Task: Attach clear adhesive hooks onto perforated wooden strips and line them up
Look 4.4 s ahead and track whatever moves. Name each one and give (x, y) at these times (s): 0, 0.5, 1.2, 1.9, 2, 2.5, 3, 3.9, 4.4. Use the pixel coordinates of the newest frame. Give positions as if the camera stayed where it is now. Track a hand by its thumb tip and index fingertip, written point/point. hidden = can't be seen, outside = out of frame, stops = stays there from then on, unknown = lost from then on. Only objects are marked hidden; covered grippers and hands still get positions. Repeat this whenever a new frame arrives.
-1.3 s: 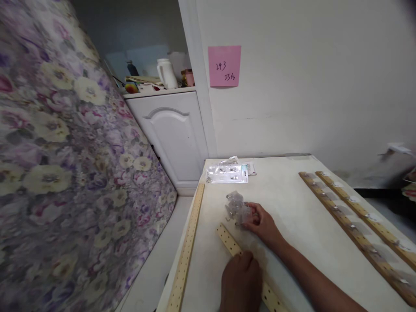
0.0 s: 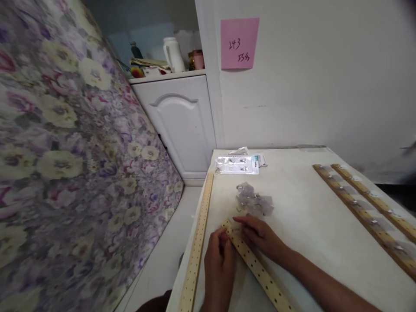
left hand: (230, 241)/(229, 232) (228, 243)/(226, 229) (228, 247)/(227, 231) (230, 254)/(232, 235) (229, 254)/(232, 235) (227, 254)/(231, 235) (228, 255)/(231, 236) (244, 266)/(253, 263) (245, 263)/(252, 260)
right hand: (245, 230)/(235, 220) (243, 233)/(236, 219) (239, 229)/(235, 224) (240, 228)/(236, 223) (240, 228)/(236, 223) (240, 228)/(236, 224) (252, 225)/(246, 219) (261, 224)/(255, 219) (261, 228)/(259, 218)

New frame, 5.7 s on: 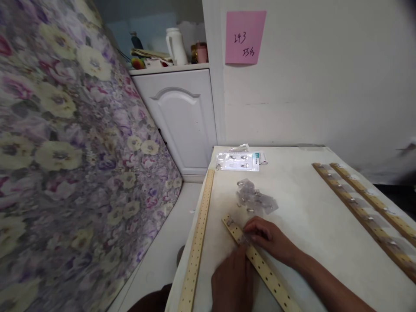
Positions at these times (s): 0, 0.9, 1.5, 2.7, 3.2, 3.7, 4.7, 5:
perforated wooden strip: (259, 264) (259, 264) (259, 264) (259, 264) (259, 264) (265, 269) (243, 255) (243, 257)
clear adhesive hook: (244, 239) (244, 239) (244, 238) (244, 239) (229, 219) stops
left hand: (244, 262)/(246, 247) (246, 263)/(244, 245) (245, 262)/(244, 246) (244, 260)/(245, 244) (243, 263)/(245, 249) (244, 269)/(247, 270) (235, 267)/(240, 267) (234, 265)/(237, 265)
right hand: (251, 236)/(247, 235) (251, 234)/(246, 234) (251, 235)/(246, 234) (249, 240)/(245, 238) (257, 233)/(254, 225) outside/(300, 310) (264, 300)/(260, 290) (257, 297)/(257, 284)

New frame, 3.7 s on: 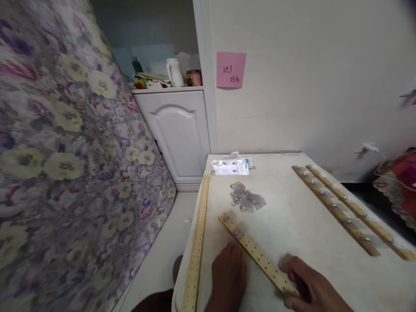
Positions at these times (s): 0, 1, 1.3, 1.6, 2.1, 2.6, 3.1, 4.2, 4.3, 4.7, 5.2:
perforated wooden strip: (259, 257) (239, 246) stops
clear adhesive hook: (247, 206) (247, 206) (247, 206) (247, 206) (246, 207) (242, 213) (233, 228) stops
left hand: (240, 254)/(243, 256) (233, 252)/(237, 254) (232, 251)/(234, 252) (232, 247)/(235, 251) (233, 246)/(235, 247) (232, 244)/(235, 247) (230, 249)/(231, 243) (238, 258)/(233, 239) stops
right hand: (290, 298)/(285, 279) (258, 276)/(254, 269) (252, 274)/(252, 265) (253, 220)/(250, 212) (250, 211)/(251, 205) (248, 208)/(246, 209) (236, 224)/(234, 223) (237, 228)/(236, 225) stops

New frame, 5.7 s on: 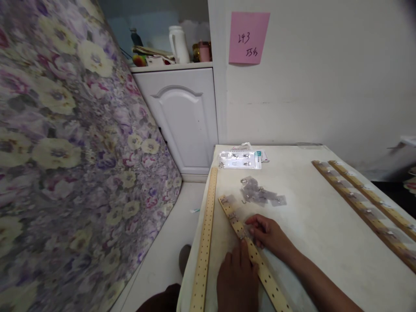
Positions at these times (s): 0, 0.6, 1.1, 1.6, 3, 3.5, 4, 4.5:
clear adhesive hook: (244, 231) (245, 232) (246, 231) (251, 238) stops
clear adhesive hook: (279, 200) (279, 200) (279, 200) (279, 200) (264, 260) (271, 277) (266, 263) (265, 260)
left hand: (247, 264)/(244, 242) (248, 262)/(245, 242) (247, 262)/(244, 242) (249, 263)/(246, 247) (253, 251)/(263, 266) (266, 266)/(268, 287) (247, 259)/(250, 272) (251, 277)/(257, 271)
right hand: (250, 230)/(248, 226) (247, 232)/(246, 224) (248, 229)/(247, 223) (286, 204)/(285, 203) (275, 260)/(265, 263) (265, 261)/(266, 257) (265, 250)/(265, 245) (267, 249)/(265, 244)

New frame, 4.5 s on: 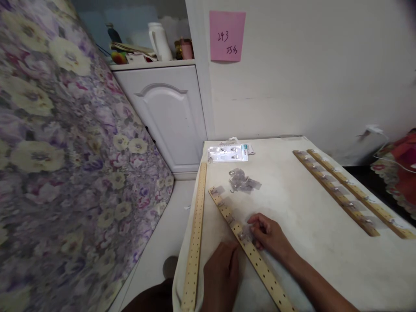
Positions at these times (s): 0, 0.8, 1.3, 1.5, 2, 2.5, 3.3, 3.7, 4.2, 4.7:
perforated wooden strip: (246, 244) (246, 244) (246, 244) (246, 244) (246, 244) (246, 244) (249, 248) (246, 240) (241, 230) (236, 226)
left hand: (237, 252)/(242, 247) (238, 259)/(243, 244) (238, 260)/(243, 244) (238, 259)/(243, 244) (238, 257)/(244, 246) (236, 259)/(242, 249) (234, 257)/(241, 255) (232, 259)/(240, 255) (232, 258)/(241, 255) (230, 253)/(237, 250)
right hand: (251, 228)/(249, 225) (249, 230)/(249, 228) (249, 231)/(249, 229) (250, 231)/(249, 230) (251, 231)/(249, 228) (262, 238)/(265, 243) (261, 268)/(265, 265) (254, 254)/(260, 253) (244, 238)/(249, 237) (255, 220)/(257, 225)

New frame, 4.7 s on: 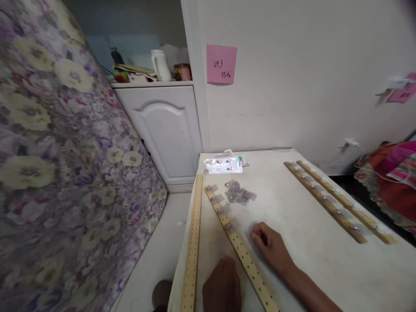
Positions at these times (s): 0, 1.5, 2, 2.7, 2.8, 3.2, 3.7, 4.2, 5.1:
clear adhesive hook: (251, 197) (266, 204) (264, 203) (264, 203) (264, 203) (266, 205) (267, 207) (246, 243) (245, 244)
left hand: (230, 270)/(237, 266) (228, 256)/(229, 243) (223, 258)/(227, 239) (225, 257)/(226, 238) (226, 255)/(225, 239) (230, 249)/(229, 239) (232, 248)/(232, 239) (231, 257)/(235, 250) (240, 269)/(243, 255)
right hand: (253, 232)/(255, 238) (272, 198)/(272, 192) (239, 219)/(238, 215) (241, 220)/(239, 215) (249, 214)/(248, 211) (271, 204)/(271, 201) (274, 206)/(274, 202) (252, 237)/(249, 233) (248, 240)/(246, 238)

